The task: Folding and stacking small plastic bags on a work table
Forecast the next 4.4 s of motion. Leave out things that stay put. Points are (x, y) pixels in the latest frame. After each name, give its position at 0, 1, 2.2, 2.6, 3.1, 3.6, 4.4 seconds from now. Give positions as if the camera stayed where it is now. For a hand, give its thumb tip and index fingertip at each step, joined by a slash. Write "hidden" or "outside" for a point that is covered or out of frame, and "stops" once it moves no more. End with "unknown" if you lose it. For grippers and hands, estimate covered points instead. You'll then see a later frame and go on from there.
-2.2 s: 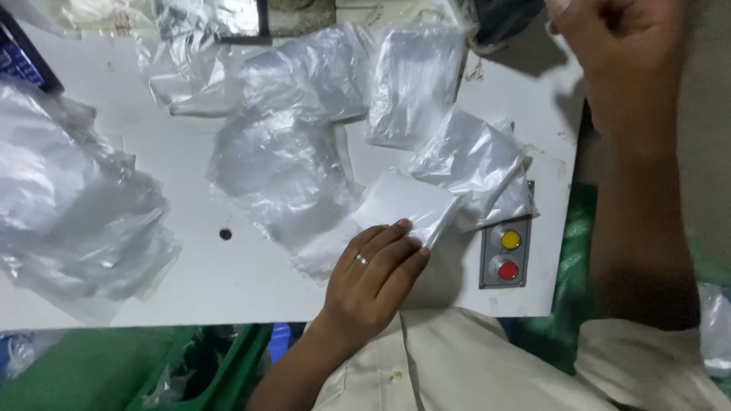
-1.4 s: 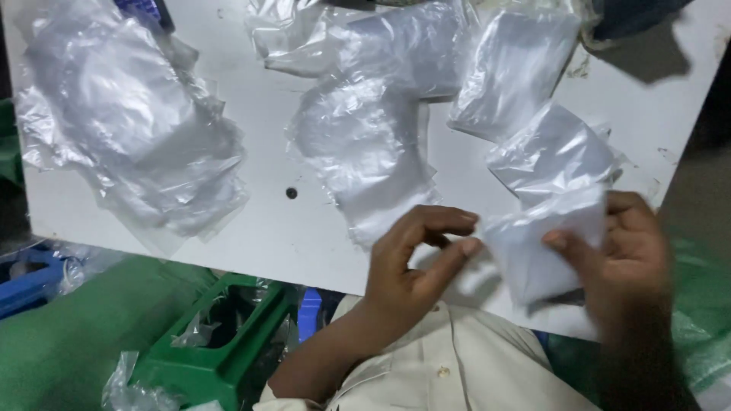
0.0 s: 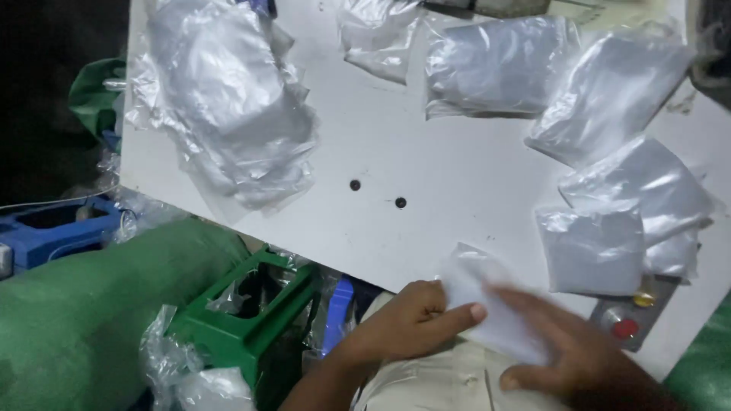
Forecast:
stack of small clear plastic bags: (491, 308) (507, 247) (474, 232) (517, 234) (503, 210) (471, 223) (492, 225)
single transparent plastic bag: hidden (374, 214) (392, 173) stops
left hand: (473, 306)/(431, 327) (344, 197)/(342, 200) (453, 202)/(456, 216) (431, 191)/(432, 199) (503, 231)/(500, 230) (544, 279)/(539, 268) (487, 203)/(491, 175)
right hand: (507, 362)/(505, 285) (489, 274)/(481, 246) (478, 258)/(474, 231) (525, 263)/(522, 236) (486, 269)/(482, 249) (499, 273)/(489, 271) (515, 211)/(522, 172)

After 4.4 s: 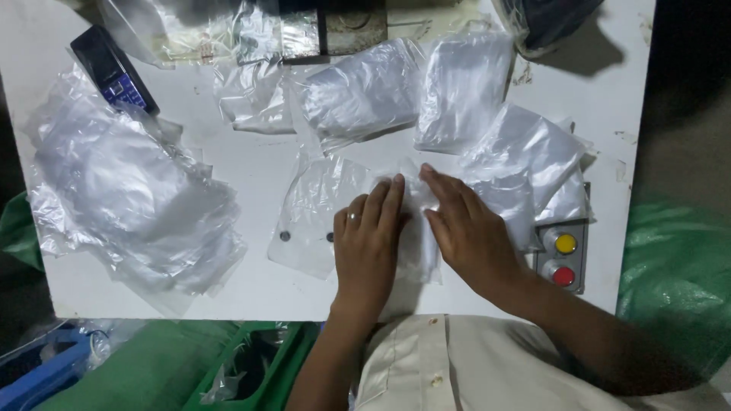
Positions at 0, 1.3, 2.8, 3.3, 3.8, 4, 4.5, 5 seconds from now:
small folded plastic bag packet: (505, 208) (505, 208) (523, 180) (553, 169) (471, 213) (482, 230) (659, 113) hidden
stack of small clear plastic bags: (416, 228) (428, 279) (507, 234) (439, 219) (470, 230) (494, 239) (675, 120) hidden
shiny folded plastic bag packet: (531, 154) (531, 154) (531, 154) (531, 209) (471, 250) (484, 247) (703, 136) hidden
single transparent plastic bag: (314, 215) (314, 215) (314, 215) (314, 215) (314, 215) (314, 215) (314, 215) (323, 158)
left hand: (406, 210)/(398, 185) (398, 269)/(398, 268) (484, 207)/(460, 173) (411, 221)/(394, 207) (454, 251)/(435, 197) (506, 265)/(463, 195) (469, 219)/(461, 214) (346, 198)/(328, 187)
right hand: (430, 210)/(419, 176) (437, 248)/(433, 229) (544, 179)/(578, 159) (547, 180)/(586, 149) (524, 239)/(559, 200) (548, 290)/(519, 203) (688, 167)/(698, 129) (613, 90)/(610, 82)

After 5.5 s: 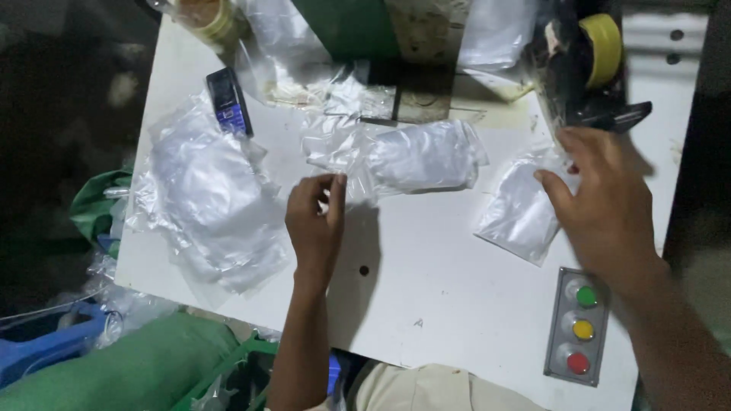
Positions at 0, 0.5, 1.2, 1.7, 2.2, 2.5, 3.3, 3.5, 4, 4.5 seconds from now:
rectangular pack of plastic bags: (525, 208) (510, 206) stops
single transparent plastic bag: (345, 177) (281, 147) (281, 147) hidden hidden hidden hidden hidden hidden hidden
bundle of small clear plastic bags: (498, 34) (497, 19) outside (504, 148) (439, 348) (448, 343) (432, 315) (446, 304) (500, 259) (434, 281)
loose stack of small clear plastic bags: (286, 32) (286, 18) (197, 12) (359, 190) (356, 199) stops
clear plastic wrapper bag: hidden hidden hidden hidden hidden hidden hidden hidden (260, 250) (402, 297)
left hand: (338, 178)/(340, 181) outside/(268, 8) (223, 22)/(198, 24) (350, 173)/(287, 135) (433, 381)/(433, 374) (425, 343)/(402, 356) (412, 318)/(419, 288) (380, 303)/(378, 275) (239, 236)/(241, 240) (385, 262)/(392, 279)
right hand: (540, 177)/(554, 137) (540, 5)/(513, 19) (543, 25)/(588, 6) (550, 157)/(596, 116) (478, 366)/(458, 363) (446, 405)/(441, 350) (434, 348)/(445, 293) (441, 309)/(444, 287) (492, 267)/(503, 241) (426, 300)/(432, 284)

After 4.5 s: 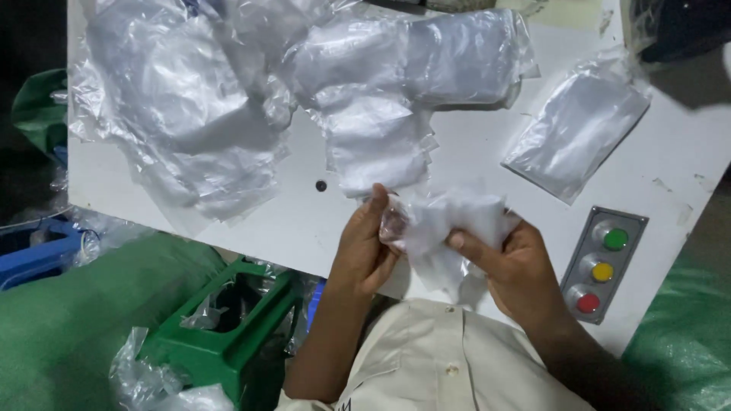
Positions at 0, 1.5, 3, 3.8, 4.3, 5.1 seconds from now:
bundle of small clear plastic bags: (457, 223) (497, 200) (460, 253) (505, 202) (501, 206) (499, 198)
clear plastic wrapper bag: (417, 240) (497, 200) (460, 253) (505, 202) (501, 206) (499, 198)
left hand: (398, 198)/(405, 218) (482, 253)/(474, 207) (448, 248)/(443, 238) (489, 249)/(487, 252) (490, 251)/(489, 256) (505, 246)/(504, 249)
right hand: (447, 245)/(455, 226) (492, 222)/(506, 194) (470, 262)/(473, 246) unknown

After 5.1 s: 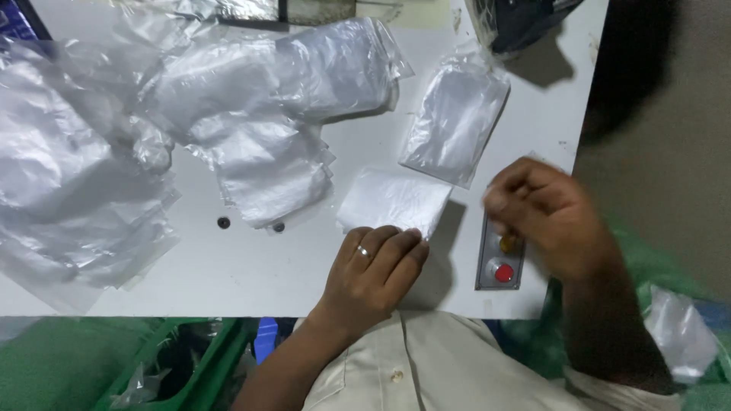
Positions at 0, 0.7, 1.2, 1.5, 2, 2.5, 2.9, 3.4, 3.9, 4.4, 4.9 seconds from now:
bundle of small clear plastic bags: (395, 205) (437, 252) (434, 242) (442, 226) stops
loose stack of small clear plastic bags: (251, 139) (251, 139) (251, 139) (307, 141) (411, 237) (385, 207) (396, 263) (385, 331) (378, 239) (395, 226) (392, 225)
clear plastic wrapper bag: (395, 205) (437, 252) (435, 241) (443, 224) stops
clear plastic wrapper bag: hidden hidden hidden hidden hidden hidden hidden hidden hidden (107, 186) (189, 173)
left hand: (422, 243)/(421, 246) (418, 259)/(414, 230) (261, 134)/(128, 121) (295, 169)/(268, 176) (244, 150)/(241, 138) (325, 187)/(335, 184) (361, 275)/(353, 247) (360, 351)/(319, 295) (358, 281)/(334, 262) (133, 195)/(121, 204) (225, 216)/(220, 219)
right hand: (481, 195)/(488, 199) (441, 257)/(451, 237) (429, 233)/(449, 198) (404, 245)/(433, 185) (389, 229)/(405, 154) (396, 195)/(392, 172) (420, 279)/(401, 253) (405, 321)/(385, 330) (380, 268)/(387, 241) (381, 242)/(378, 218) (380, 243)/(390, 205)

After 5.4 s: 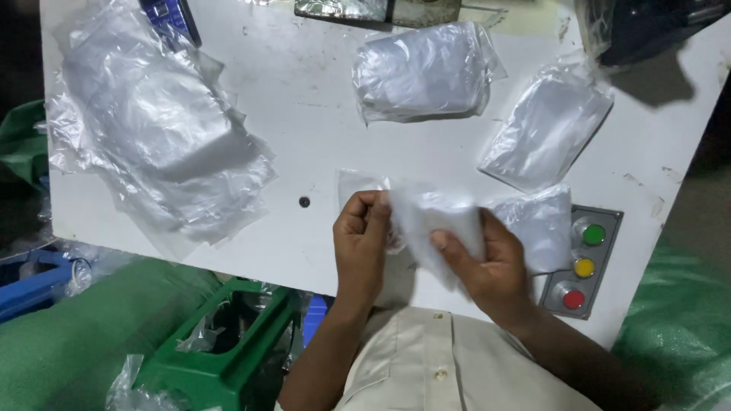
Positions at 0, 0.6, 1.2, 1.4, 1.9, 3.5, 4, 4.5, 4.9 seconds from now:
loose stack of small clear plastic bags: (440, 228) (400, 215) (452, 173) (450, 174) (432, 196) (436, 272) (425, 210) (447, 203) (472, 249)
clear plastic wrapper bag: (368, 200) (400, 215) (452, 173) (450, 174) (432, 196) (436, 272) (425, 210) (447, 203) (472, 249)
left hand: (382, 202)/(391, 209) (455, 240)/(449, 240) (450, 216)/(449, 192) (448, 220)/(449, 196) (417, 185)/(416, 157) (407, 264)/(400, 260) (427, 243)/(426, 249) (462, 244)/(462, 245) (462, 244)/(451, 240)
right hand: (430, 235)/(433, 217) (433, 264)/(428, 243) (522, 177)/(501, 172) (489, 191)/(508, 156) (438, 199)/(448, 163) (458, 239)/(460, 212) outside (519, 203)/(530, 227) (475, 260)/(505, 221)

